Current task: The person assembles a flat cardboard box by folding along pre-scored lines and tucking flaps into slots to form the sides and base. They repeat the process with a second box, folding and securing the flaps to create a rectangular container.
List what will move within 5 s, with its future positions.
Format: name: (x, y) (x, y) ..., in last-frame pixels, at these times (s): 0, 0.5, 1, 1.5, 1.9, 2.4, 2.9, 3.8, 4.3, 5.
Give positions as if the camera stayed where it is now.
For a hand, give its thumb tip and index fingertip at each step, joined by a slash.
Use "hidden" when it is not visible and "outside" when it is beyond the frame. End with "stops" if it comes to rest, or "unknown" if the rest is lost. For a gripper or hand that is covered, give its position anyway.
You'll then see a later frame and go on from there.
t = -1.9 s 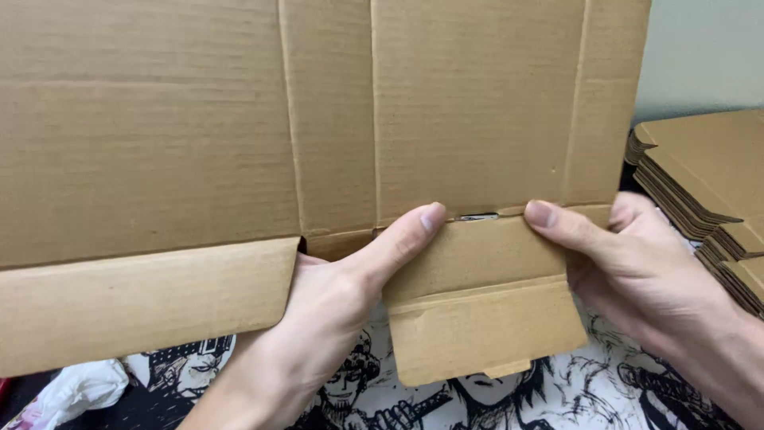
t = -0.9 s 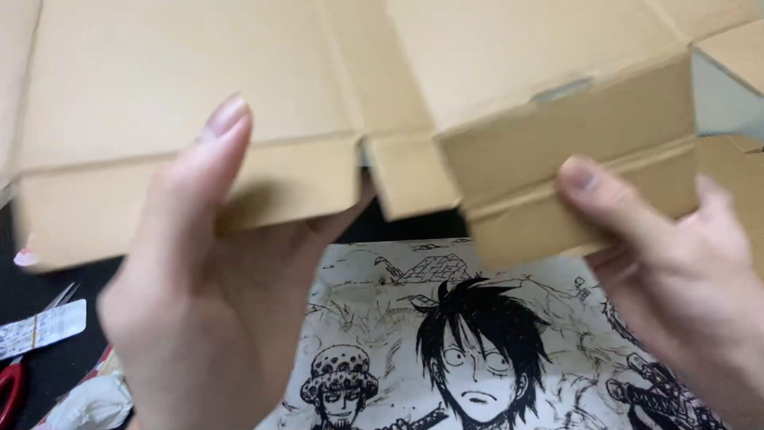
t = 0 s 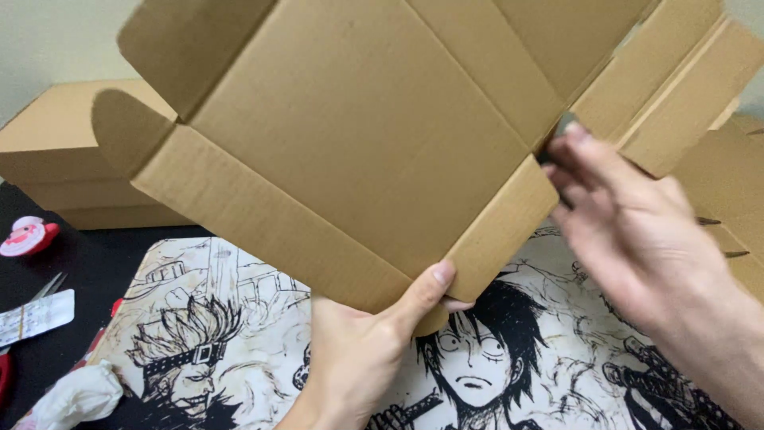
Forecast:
brown die-cut cardboard box blank: (442, 84) (455, 115) (458, 104) (436, 118) (441, 116) (398, 130) (373, 137) (312, 153) (303, 180) (305, 189)
left hand: (448, 267)/(432, 244) (457, 288)/(455, 283) (461, 287)/(450, 274) (477, 303)/(492, 335) (466, 290)/(469, 293) (428, 266)/(432, 282) (482, 326)/(456, 283) (471, 324)/(466, 298) (484, 334)/(467, 296) (488, 341)/(473, 293)
right hand: (578, 134)/(570, 130) (541, 155)/(539, 147) (547, 161)/(570, 178) (533, 186)/(527, 163) (527, 199)/(513, 174) (533, 198)/(514, 164) (606, 126)/(587, 104) (589, 126)/(573, 129) (574, 139)/(551, 131) (552, 165)/(529, 157)

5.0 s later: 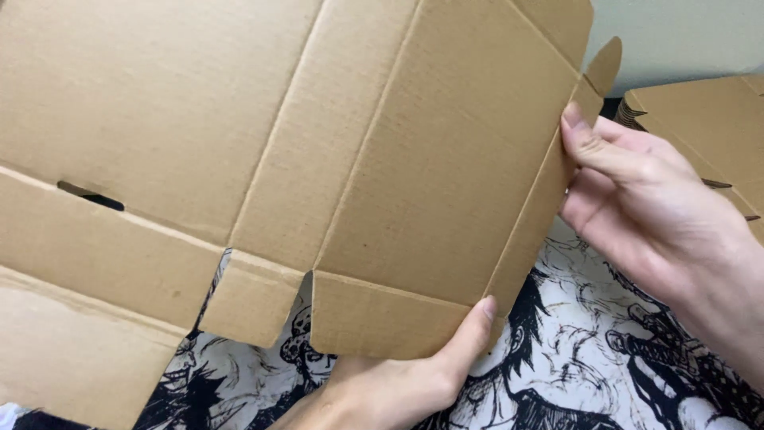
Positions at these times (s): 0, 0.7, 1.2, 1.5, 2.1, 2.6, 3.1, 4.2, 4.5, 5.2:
brown die-cut cardboard box blank: (292, 149) (289, 163) (314, 151) (294, 152) (311, 155) (304, 153) (282, 163) (452, 127) (461, 128) (503, 102)
left hand: (492, 312)/(475, 263) (347, 278)/(466, 269) (404, 237)/(409, 210) (363, 228)/(365, 201) (427, 247)/(465, 291) (414, 236)/(449, 295) (401, 231)/(444, 277) unknown
right hand: (568, 121)/(540, 114) (526, 168)/(502, 137) (541, 154)/(524, 137) (504, 201)/(488, 165) (554, 148)/(533, 125) (533, 176)/(516, 171) (543, 155)/(526, 171) (659, 63)/(648, 54) (658, 65)/(654, 57) (719, 31)/(697, 13)

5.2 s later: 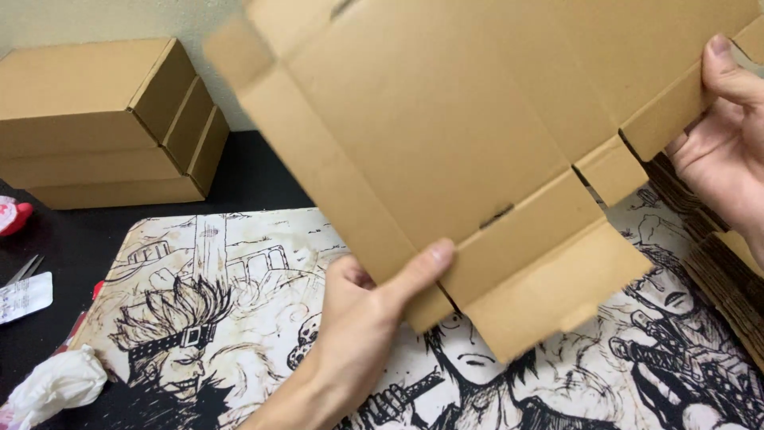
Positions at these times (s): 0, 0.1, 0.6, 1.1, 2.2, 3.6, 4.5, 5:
brown die-cut cardboard box blank: (501, 113) (477, 126) (486, 133) (539, 89) (443, 135) (319, 150) (328, 164) (289, 174)
left hand: (445, 251)/(443, 234) (456, 262)/(444, 234) (536, 424)/(586, 355) (535, 403)/(494, 259) (476, 276)/(462, 259) (447, 260)/(451, 286) (464, 274)/(448, 236) (447, 261)/(457, 337)
right hand: (710, 43)/(689, 25) (694, 45)/(668, 24) (690, 43)/(660, 27) (744, 21)/(707, 22) (621, 82)/(704, 131) (511, 196)/(494, 171) (539, 172)/(518, 135) (507, 196)/(480, 190)

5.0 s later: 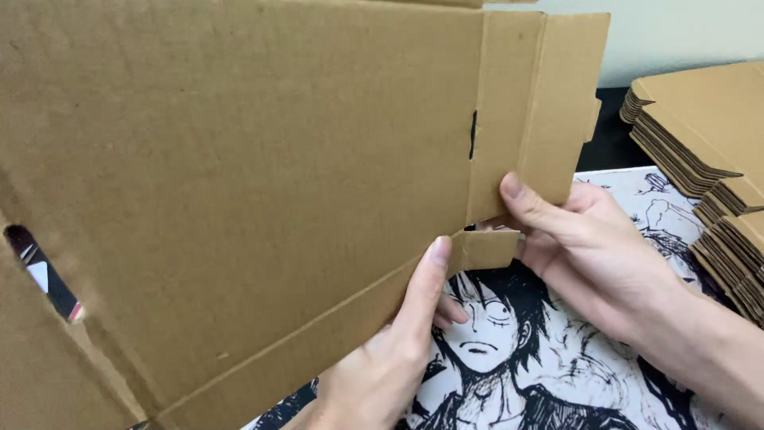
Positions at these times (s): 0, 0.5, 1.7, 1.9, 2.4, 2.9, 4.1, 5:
brown die-cut cardboard box blank: (281, 161) (277, 172) (424, 95) (415, 105) (390, 99) (393, 97) (396, 129) (389, 133)
left hand: (446, 250)/(455, 328) (447, 246)/(453, 315) (369, 207)/(367, 212) (383, 210)/(392, 225) (344, 197)/(378, 260) (345, 199)/(381, 264) (335, 181)/(329, 169) (336, 193)/(325, 172)
right hand: (509, 183)/(480, 177) (507, 187)/(477, 166) (545, 156)/(539, 154) (544, 156)/(555, 148) (562, 138)/(539, 148) (541, 165)/(513, 180) (536, 160)/(562, 242) (514, 189)/(551, 100)

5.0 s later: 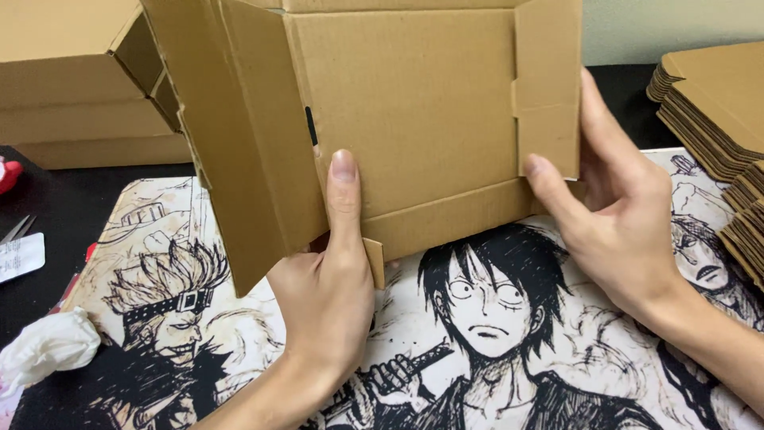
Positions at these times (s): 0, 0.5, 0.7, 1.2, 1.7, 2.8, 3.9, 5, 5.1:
brown die-cut cardboard box blank: (400, 102) (404, 102) (404, 101) (422, 104) (433, 107) (431, 117) (419, 136) (428, 171) (428, 177)
left hand: (342, 164)/(330, 144) (338, 166)/(326, 138) (336, 165)/(319, 134) (344, 167)/(332, 151) (359, 170)/(308, 115) (357, 167)/(313, 120) (300, 131)/(322, 142) (323, 164)/(333, 156) (323, 164)/(333, 156)
right hand: (533, 168)/(580, 68) (533, 164)/(565, 71) (558, 136)/(559, 80) (537, 153)/(528, 109) (536, 153)/(535, 108) (529, 165)/(529, 118) (547, 150)/(526, 144) (544, 150)/(531, 111) (540, 154)/(521, 114)

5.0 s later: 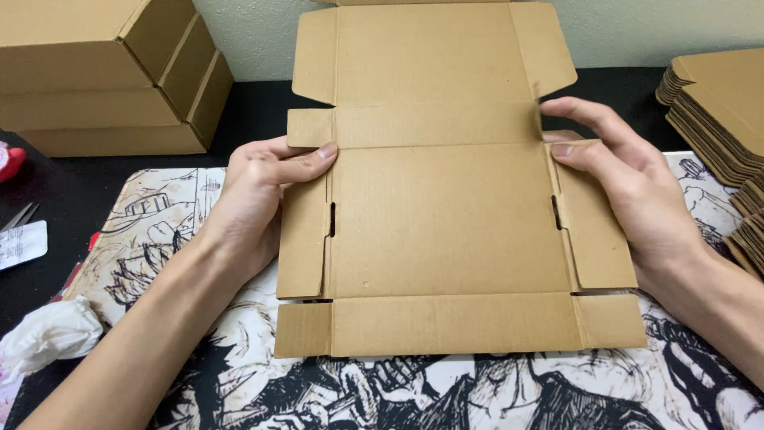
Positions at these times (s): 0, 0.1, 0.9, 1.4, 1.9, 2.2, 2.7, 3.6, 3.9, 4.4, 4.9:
brown die-cut cardboard box blank: (442, 167) (441, 173) (432, 208) (431, 209) (430, 210) (434, 217) (441, 239) (444, 250) stops
left hand: (337, 157)/(346, 150) (337, 157)/(345, 149) (326, 135)/(302, 160) (334, 146)/(319, 163) (336, 145)/(326, 161) (348, 144)/(347, 150) (363, 152)/(341, 163) (352, 139)/(320, 78) (354, 144)/(347, 83) (357, 145)/(316, 80) (358, 144)/(325, 67)
right hand: (560, 149)/(547, 109) (556, 152)/(537, 112) (555, 142)/(541, 159) (612, 159)/(597, 94) (610, 125)/(570, 75) (554, 148)/(544, 90) (558, 134)/(533, 126) (522, 113)/(528, 60) (525, 121)/(531, 68) (527, 121)/(537, 58) (526, 123)/(538, 60)

